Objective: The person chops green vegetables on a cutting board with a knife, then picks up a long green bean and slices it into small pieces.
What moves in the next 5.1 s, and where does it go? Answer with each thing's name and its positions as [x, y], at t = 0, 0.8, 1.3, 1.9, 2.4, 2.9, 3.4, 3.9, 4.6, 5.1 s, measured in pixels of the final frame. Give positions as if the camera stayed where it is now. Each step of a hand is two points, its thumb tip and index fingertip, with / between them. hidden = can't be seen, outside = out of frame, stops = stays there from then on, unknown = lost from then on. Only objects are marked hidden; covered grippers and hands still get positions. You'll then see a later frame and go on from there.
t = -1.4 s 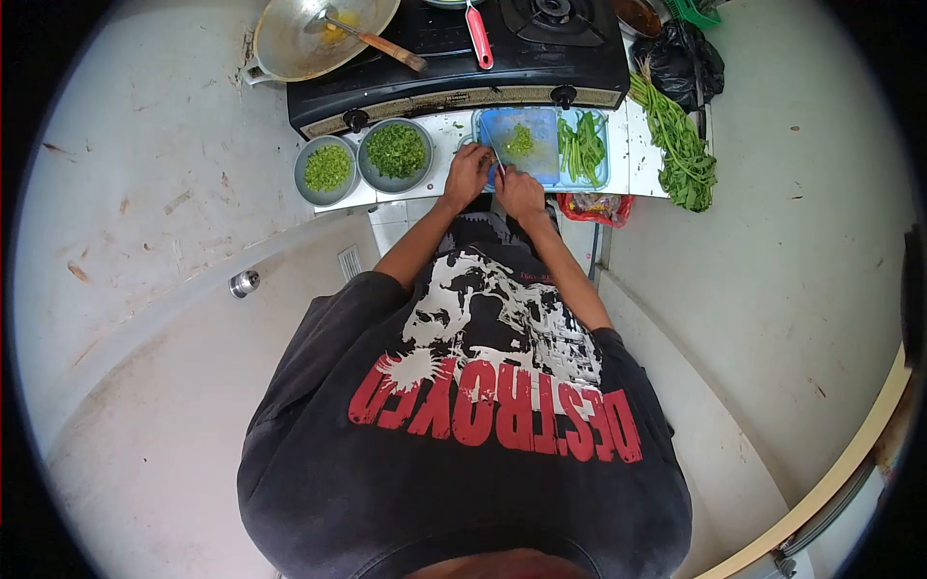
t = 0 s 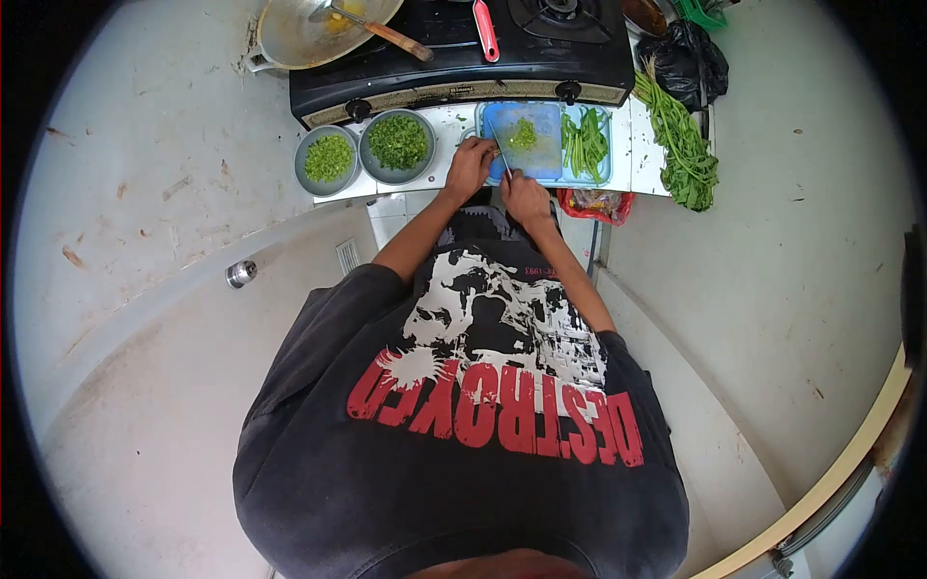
right hand: [503, 178]/[516, 182] [498, 169]/[511, 172] [503, 182]/[515, 187] [513, 198]/[525, 201] [504, 183]/[517, 188] [498, 174]/[511, 179] [506, 188]/[519, 193] [508, 181]/[521, 188] [497, 172]/[509, 177] [496, 171]/[509, 176]

